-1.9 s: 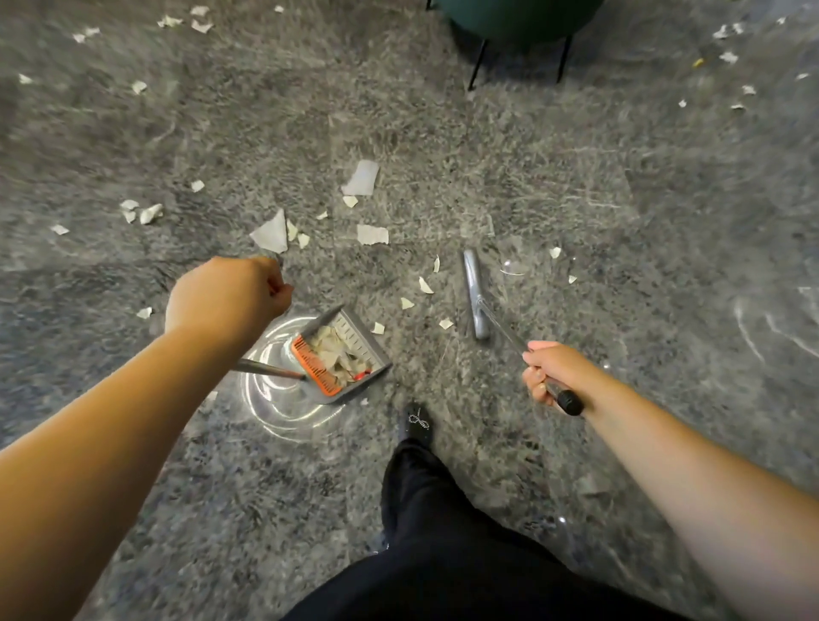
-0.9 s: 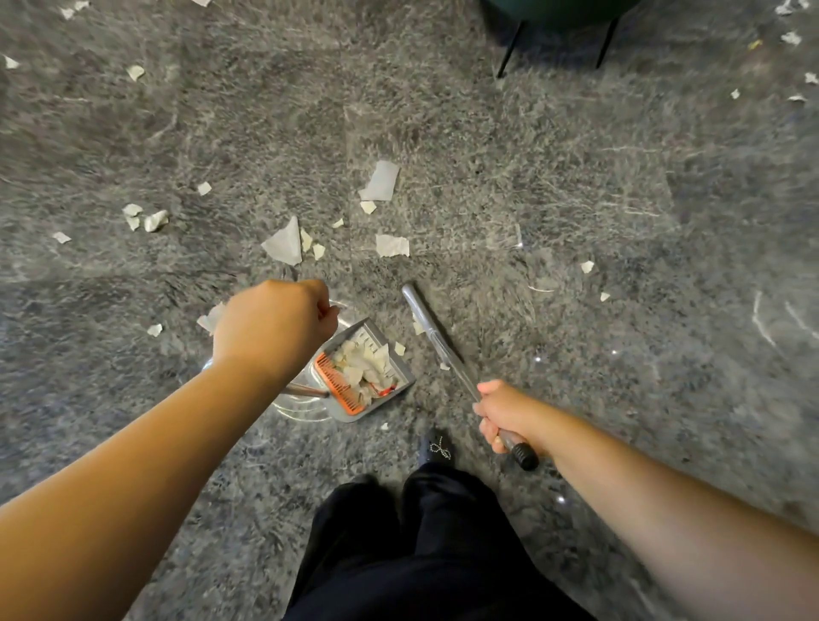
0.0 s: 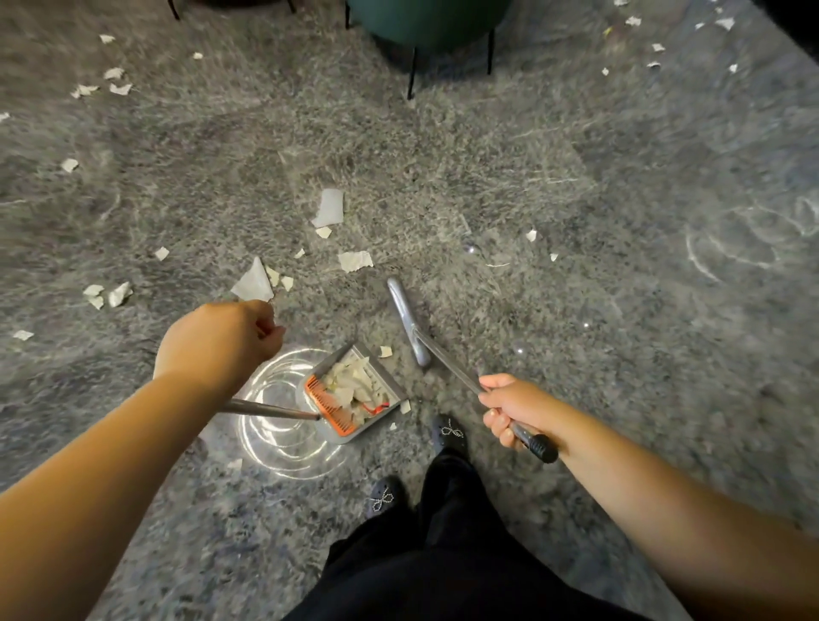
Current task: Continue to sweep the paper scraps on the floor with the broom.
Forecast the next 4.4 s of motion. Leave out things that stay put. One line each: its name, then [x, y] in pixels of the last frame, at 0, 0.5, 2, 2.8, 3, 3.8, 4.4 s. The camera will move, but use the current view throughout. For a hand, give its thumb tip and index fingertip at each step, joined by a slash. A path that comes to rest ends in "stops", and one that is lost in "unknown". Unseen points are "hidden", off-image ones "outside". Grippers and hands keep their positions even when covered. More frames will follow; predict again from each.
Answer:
grey broom with metal handle: [427, 343] [429, 383] [376, 411] [300, 481] [342, 435] [584, 217] [630, 170]
grey dustpan with orange comb: [352, 392] [309, 446] [250, 528] [219, 544] [259, 490] [519, 196] [528, 139]
left hand: [281, 328]/[266, 332] [261, 383]/[241, 391] [158, 490]/[138, 500] [134, 496]/[119, 509] [170, 443]/[153, 453] [464, 139]/[446, 146] [507, 74]/[494, 74]
right hand: [481, 398]/[476, 378] [470, 427]/[464, 407] [416, 444]/[409, 425] [379, 527]/[375, 497] [410, 493]/[406, 462] [627, 275]/[619, 263] [655, 214]/[646, 213]

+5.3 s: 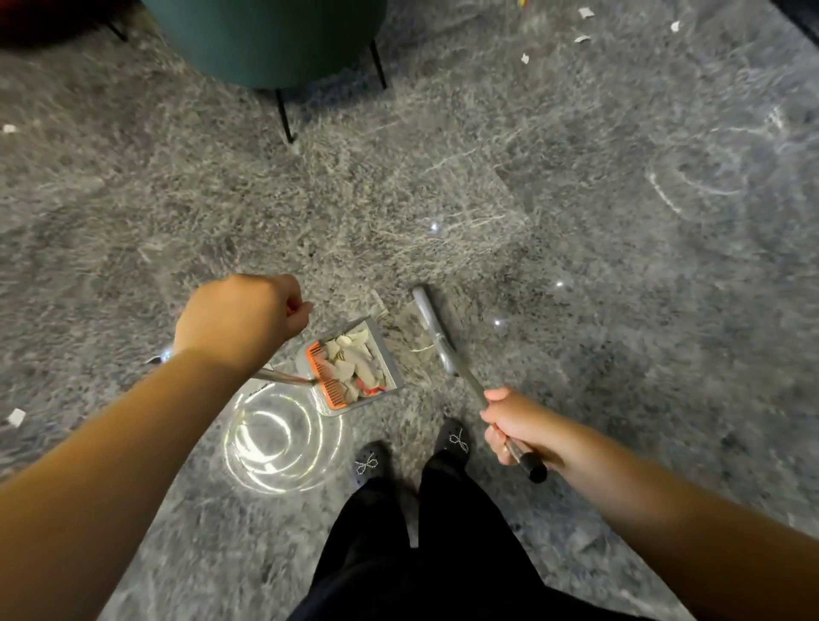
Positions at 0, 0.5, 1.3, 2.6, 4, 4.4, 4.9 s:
grey broom with metal handle: [448, 351] [389, 376] [587, 215] outside outside outside outside
grey dustpan with orange comb: [349, 366] [334, 380] [536, 195] outside outside outside outside
left hand: [305, 304]/[284, 311] [289, 304]/[267, 312] [488, 139]/[453, 143] outside outside outside outside
right hand: [487, 418]/[478, 396] [449, 441]/[441, 412] [631, 311]/[622, 290] outside outside outside outside

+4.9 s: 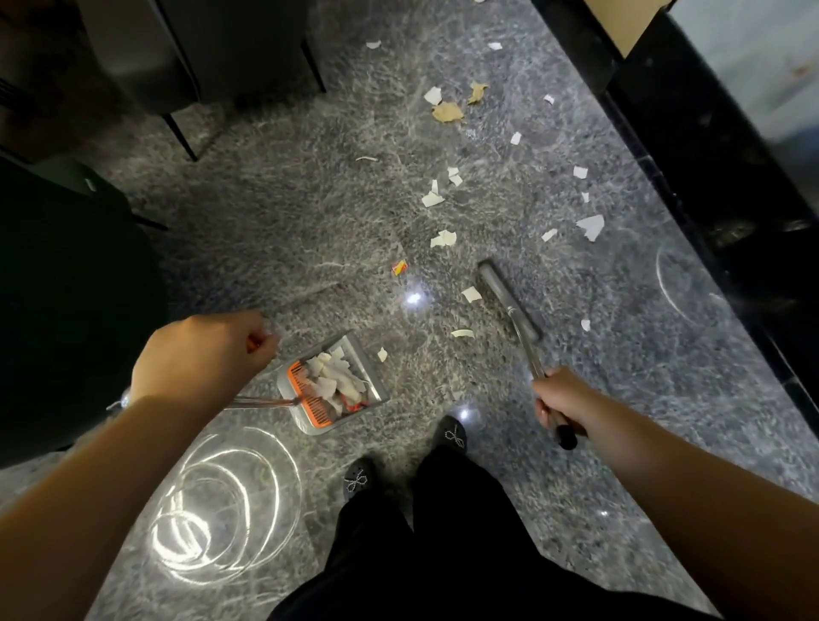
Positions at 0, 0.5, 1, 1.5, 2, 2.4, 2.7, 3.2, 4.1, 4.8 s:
grey broom with metal handle: [517, 323] [439, 366] [339, 427] [337, 395] [425, 221] [491, 167] [488, 137] [445, 158] [367, 205] [358, 230]
grey dustpan with orange comb: [331, 384] [298, 406] [267, 439] [267, 402] [320, 252] [353, 189] [357, 167] [337, 163] [309, 196] [305, 206]
left hand: [276, 339]/[254, 354] [245, 362]/[222, 374] [238, 369]/[215, 379] [197, 345]/[179, 355] [265, 182]/[246, 192] [303, 109]/[287, 119] [295, 110]/[280, 115] [298, 116]/[281, 120] [289, 118]/[270, 127] [293, 117]/[277, 128]
right hand: [541, 389]/[538, 387] [463, 452]/[470, 442] [381, 512]/[384, 497] [388, 478]/[390, 475] [469, 296]/[472, 292] [523, 216]/[526, 213] [518, 187]/[519, 176] [482, 204]/[480, 203] [421, 269]/[418, 265] [417, 276]/[413, 272]

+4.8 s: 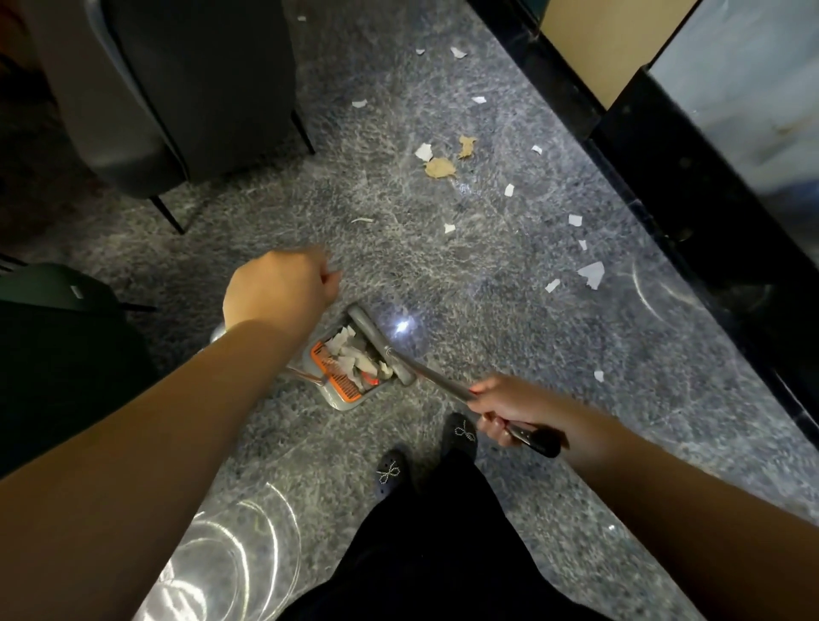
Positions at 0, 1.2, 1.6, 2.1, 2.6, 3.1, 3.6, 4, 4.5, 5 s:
grey broom with metal handle: [397, 357] [772, 363] [759, 342] [682, 223] [681, 139] [728, 150] [644, 105] [640, 88] [627, 169] [579, 170]
grey dustpan with orange comb: [352, 364] [676, 299] [702, 257] [646, 178] [625, 109] [663, 80] [636, 62] [615, 84] [595, 145] [551, 177]
triangular white paper scrap: [591, 274] [591, 274] [591, 274] [591, 274] [591, 274] [627, 222] [537, 193] [503, 195] [503, 195] [488, 192]
left hand: [334, 269]/[315, 281] [646, 218]/[620, 220] [661, 184]/[643, 187] [606, 118]/[587, 122] [587, 54]/[571, 56] [610, 37]/[601, 36] [589, 32]/[582, 37] [568, 54]/[556, 66] [540, 118]/[529, 135] [494, 159]/[486, 169]
right hand: [468, 410]/[461, 402] [760, 445]/[767, 434] [759, 410]/[763, 399] [684, 281]/[698, 271] [684, 204]/[696, 191] [736, 196]/[746, 181] [677, 147]/[679, 137] [669, 135]/[669, 129] [656, 203]/[663, 196] [596, 200]/[595, 190]

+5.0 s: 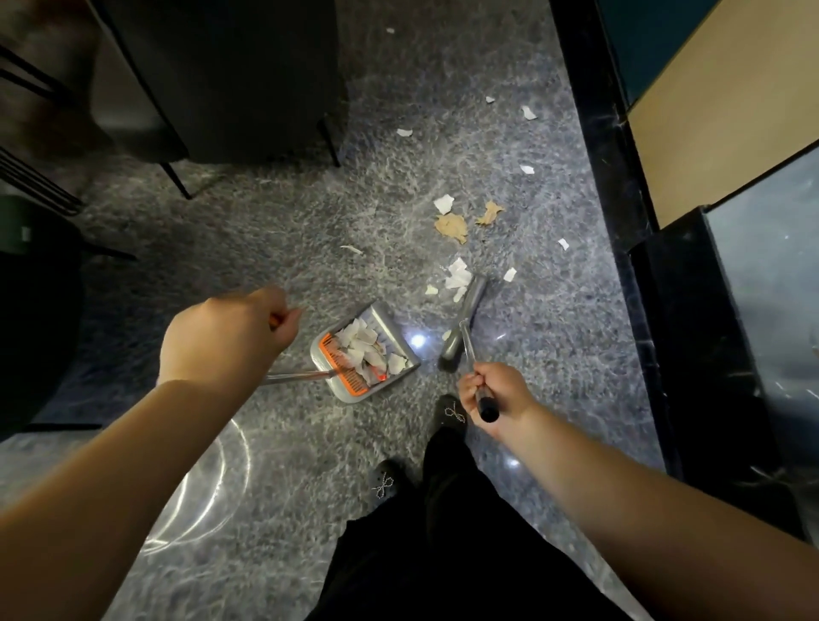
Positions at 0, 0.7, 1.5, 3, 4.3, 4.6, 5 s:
grey broom with metal handle: [465, 333] [457, 206] [320, 210] [553, 74] [438, 155] [457, 139] [495, 161]
grey dustpan with orange comb: [363, 353] [359, 241] [251, 199] [449, 88] [433, 115] [415, 134] [394, 149]
large tan paper scrap: [450, 227] [450, 227] [450, 227] [450, 227] hidden [423, 117] [408, 132]
small tan paper scrap: [489, 214] [489, 214] [489, 214] [525, 91] hidden hidden hidden
triangular white paper scrap: [458, 279] [462, 256] [462, 256] [462, 256] hidden hidden hidden
left hand: [293, 314]/[273, 324] [285, 207]/[270, 219] [175, 192]/[153, 196] [417, 26]/[400, 35] [408, 39]/[392, 49] [352, 62]/[339, 72] [321, 70]/[306, 75]
right hand: [471, 374]/[468, 364] [486, 280]/[485, 269] [377, 242]/[371, 236] [595, 124]/[597, 112] [481, 208]/[474, 208] [498, 206]/[495, 195] [521, 228]/[518, 223]

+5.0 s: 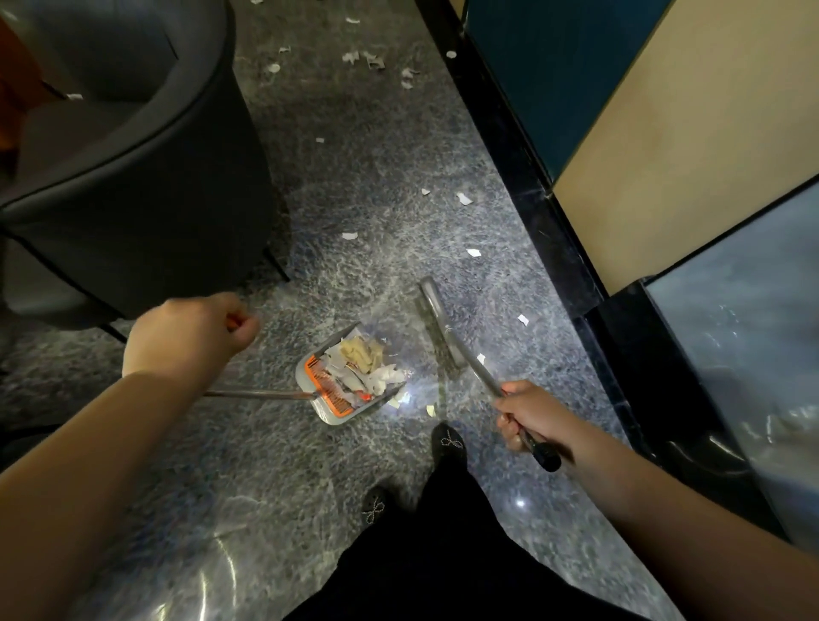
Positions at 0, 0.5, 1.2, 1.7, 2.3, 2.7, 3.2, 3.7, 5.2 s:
grey broom with metal handle: [452, 335] [513, 371] [438, 397] [356, 421] [334, 389] [341, 346] [331, 363] [351, 387] outside
grey dustpan with orange comb: [348, 375] [333, 419] [344, 406] [307, 423] [250, 462] [246, 452] [261, 428] [284, 448] outside
large tan paper scrap: [360, 353] [348, 401] [357, 389] [323, 403] [254, 437] [247, 429] [261, 408] [287, 427] outside
angular white paper scrap: [325, 357] [325, 357] [325, 357] [325, 357] [325, 357] [325, 357] [314, 380] [330, 390] hidden
left hand: [257, 318]/[241, 327] [281, 345]/[266, 352] [307, 339]/[292, 347] [260, 377]/[241, 386] [161, 413]/[153, 428] [158, 421]/[147, 443] [185, 411]/[175, 432] [205, 412]/[189, 428] outside
right hand: [492, 406]/[488, 399] [539, 430]/[536, 425] [472, 465]/[463, 459] [402, 482]/[396, 472] [401, 426]/[397, 420] [398, 367]/[389, 363] [403, 363]/[391, 368] [424, 412]/[410, 409] outside

